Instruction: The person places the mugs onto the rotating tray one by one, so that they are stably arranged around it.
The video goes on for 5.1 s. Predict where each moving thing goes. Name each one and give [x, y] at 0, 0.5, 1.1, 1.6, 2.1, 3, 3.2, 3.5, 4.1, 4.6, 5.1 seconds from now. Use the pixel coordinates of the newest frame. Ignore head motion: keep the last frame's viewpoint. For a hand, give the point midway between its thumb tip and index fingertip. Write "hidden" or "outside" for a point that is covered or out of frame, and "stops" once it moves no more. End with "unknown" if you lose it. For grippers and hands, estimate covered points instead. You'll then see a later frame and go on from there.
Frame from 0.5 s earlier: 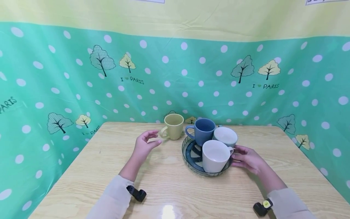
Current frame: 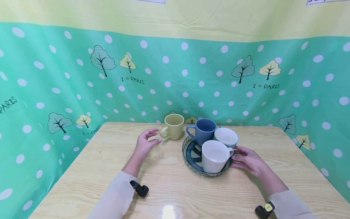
yellow-green mug: [174, 127] [174, 127] [174, 126] [174, 127] [173, 128] [171, 131] [171, 132] [172, 133] [173, 132] [176, 129] [182, 131]
left hand: [157, 135] [160, 134] [162, 134] [162, 134] [162, 136] [158, 141] [158, 141] [158, 142] [158, 142] [161, 140] [167, 141]

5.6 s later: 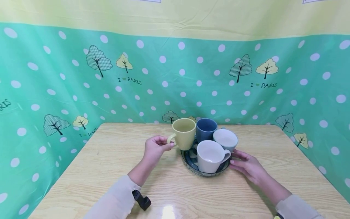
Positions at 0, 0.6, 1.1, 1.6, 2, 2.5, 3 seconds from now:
yellow-green mug: [184, 134] [189, 136] [191, 139] [192, 140] [191, 140] [191, 141] hidden
left hand: [170, 143] [176, 147] [179, 151] [183, 156] [184, 157] [187, 158] unknown

